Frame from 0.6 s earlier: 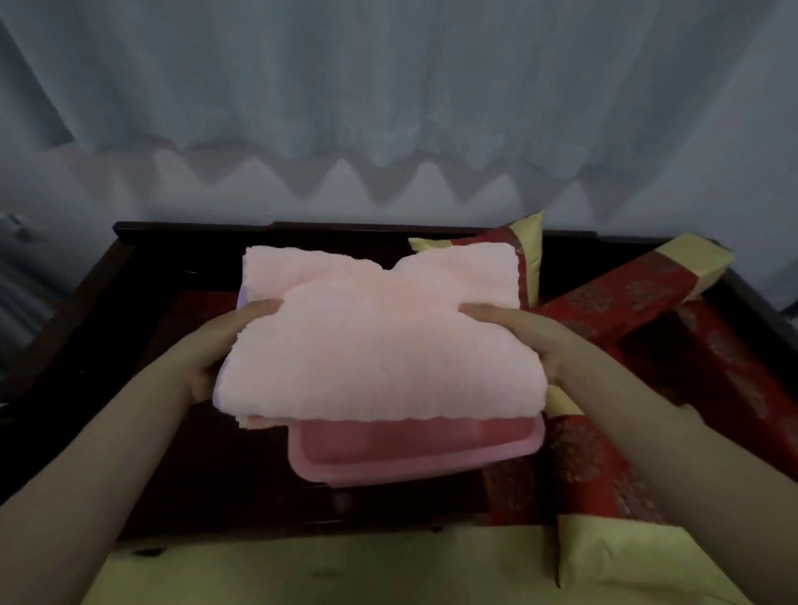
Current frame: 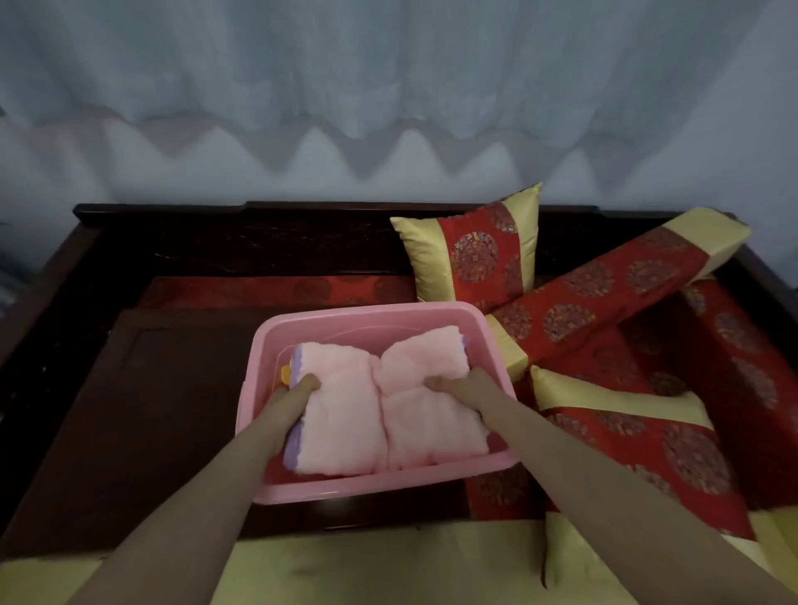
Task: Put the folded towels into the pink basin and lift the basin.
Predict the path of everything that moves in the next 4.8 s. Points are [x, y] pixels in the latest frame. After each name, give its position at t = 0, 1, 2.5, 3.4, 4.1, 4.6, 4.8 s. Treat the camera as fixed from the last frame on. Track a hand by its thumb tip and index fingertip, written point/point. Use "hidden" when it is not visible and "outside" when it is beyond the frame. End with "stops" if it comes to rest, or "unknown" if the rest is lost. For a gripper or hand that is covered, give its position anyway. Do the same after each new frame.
stack of folded pink and purple towels: [382, 403] [380, 410] [411, 462] outside outside outside outside
pink plastic basin: [378, 399] [378, 399] [413, 447] outside outside outside outside
left hand: [319, 383]/[321, 388] [295, 409]/[308, 366] [269, 411]/[259, 411] outside outside outside outside
right hand: [422, 376]/[459, 380] [456, 378]/[452, 335] [542, 416]/[549, 419] outside outside outside outside

